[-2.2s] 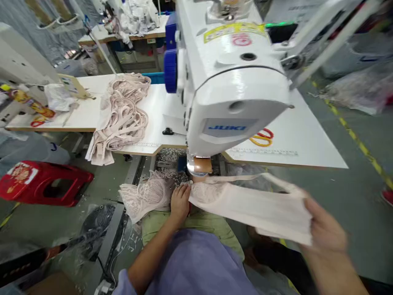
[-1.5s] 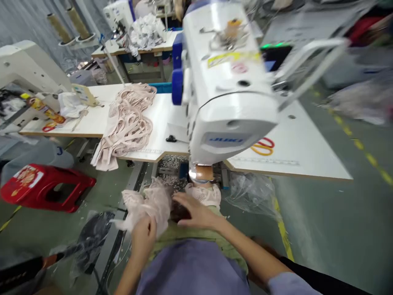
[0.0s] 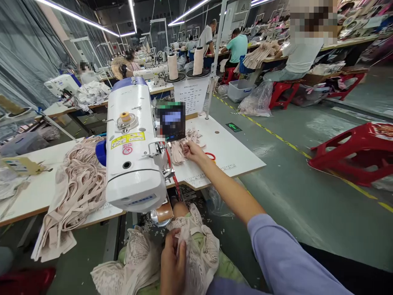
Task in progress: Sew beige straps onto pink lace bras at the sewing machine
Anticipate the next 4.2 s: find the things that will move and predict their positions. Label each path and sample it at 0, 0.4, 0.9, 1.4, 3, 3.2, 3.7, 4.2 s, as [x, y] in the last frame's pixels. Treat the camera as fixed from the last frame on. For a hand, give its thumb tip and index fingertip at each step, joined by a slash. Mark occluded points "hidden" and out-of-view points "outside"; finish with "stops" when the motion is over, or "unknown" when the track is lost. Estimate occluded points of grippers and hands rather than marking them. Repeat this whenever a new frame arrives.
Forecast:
pink lace bra: [195, 246] [197, 258] [184, 239] [175, 238] [173, 238] [174, 238] [173, 236] [172, 235]
beige bra strap: hidden [189, 199] [179, 203] [168, 215] [172, 213] [172, 212] [168, 215] [167, 214]
left hand: [184, 240]/[183, 233] [188, 238]/[189, 236] [165, 226]/[169, 213] [162, 229]/[162, 213] [164, 219]/[169, 213] [164, 218]/[169, 213] [160, 223]/[165, 217] [157, 227]/[162, 220]

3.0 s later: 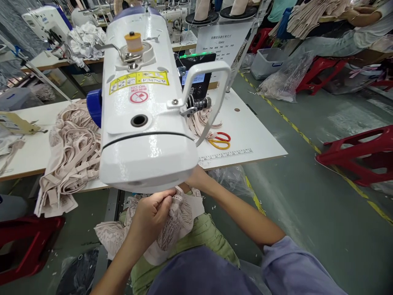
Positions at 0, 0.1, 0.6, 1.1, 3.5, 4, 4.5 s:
pink lace bra: [178, 216] [179, 217] [178, 215] [177, 213] [177, 205] stops
left hand: [169, 196]/[174, 191] [170, 196]/[175, 190] [164, 200]/[170, 194] [160, 204]/[166, 197] [154, 201]/[148, 190] [144, 197]/[146, 191] [154, 198]/[152, 189]

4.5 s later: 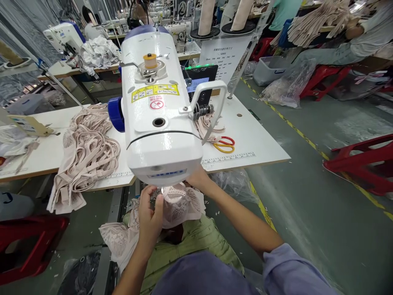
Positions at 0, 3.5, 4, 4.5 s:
pink lace bra: [181, 205] hidden hidden [232, 231]

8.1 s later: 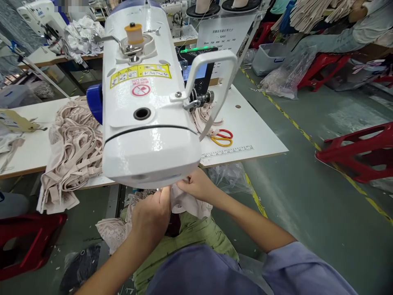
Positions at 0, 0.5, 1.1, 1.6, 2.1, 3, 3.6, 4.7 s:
pink lace bra: [187, 202] [188, 201] [187, 200] [181, 203] [147, 257] [175, 229] [180, 224] [178, 230]
beige bra strap: hidden hidden hidden hidden [146, 221] [163, 215] hidden hidden
red and yellow scissors: [220, 138] [220, 138] [220, 138] [220, 138] [220, 138] [220, 138] [220, 138] [192, 226]
left hand: [164, 195]/[167, 186] [166, 195]/[168, 188] [163, 197]/[167, 187] [158, 198]/[157, 195] [139, 236]/[147, 238] [161, 220]/[164, 218] [164, 213]/[164, 219] [167, 217]/[173, 217]
right hand: [178, 180]/[170, 177] [179, 179]/[167, 173] [178, 178]/[168, 173] [181, 185]/[179, 178] [146, 275]/[139, 234] [169, 222]/[163, 214] [184, 196]/[178, 194] [195, 236]/[187, 218]

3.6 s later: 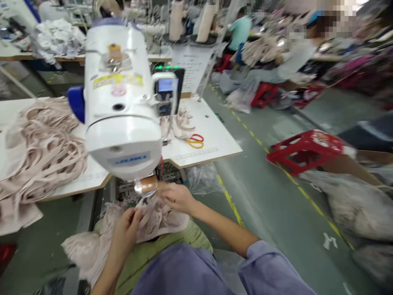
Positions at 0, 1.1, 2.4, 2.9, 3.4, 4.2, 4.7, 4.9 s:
pink lace bra: [160, 219] [157, 222] [154, 218] [165, 214] [176, 209] [166, 200] [164, 190] [163, 190]
red and yellow scissors: [193, 141] [170, 220] [178, 219] [197, 139] [199, 145] stops
left hand: [145, 209]/[144, 217] [147, 210]/[152, 211] [139, 203]/[142, 207] unknown
right hand: [164, 192]/[158, 191] [173, 227]/[166, 211] [179, 222]/[173, 211] [202, 142]/[200, 138] [174, 218]/[160, 211] [159, 173]/[162, 175] [152, 164]/[155, 166] [152, 164]/[153, 166]

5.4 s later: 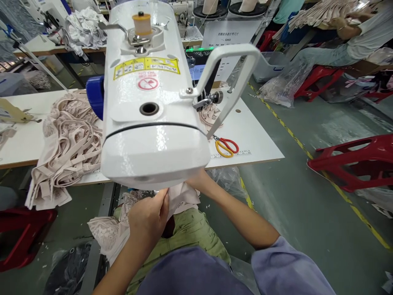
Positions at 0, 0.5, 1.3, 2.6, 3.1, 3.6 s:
pink lace bra: [182, 197] [179, 199] [180, 199] [179, 227] [181, 221] [181, 213]
beige bra strap: hidden hidden hidden [191, 243] [200, 262] hidden
left hand: [165, 197]/[165, 188] [161, 196]/[162, 188] [164, 198]/[165, 192] [171, 230]/[171, 230] [184, 255]/[188, 266] [139, 202]/[133, 198]

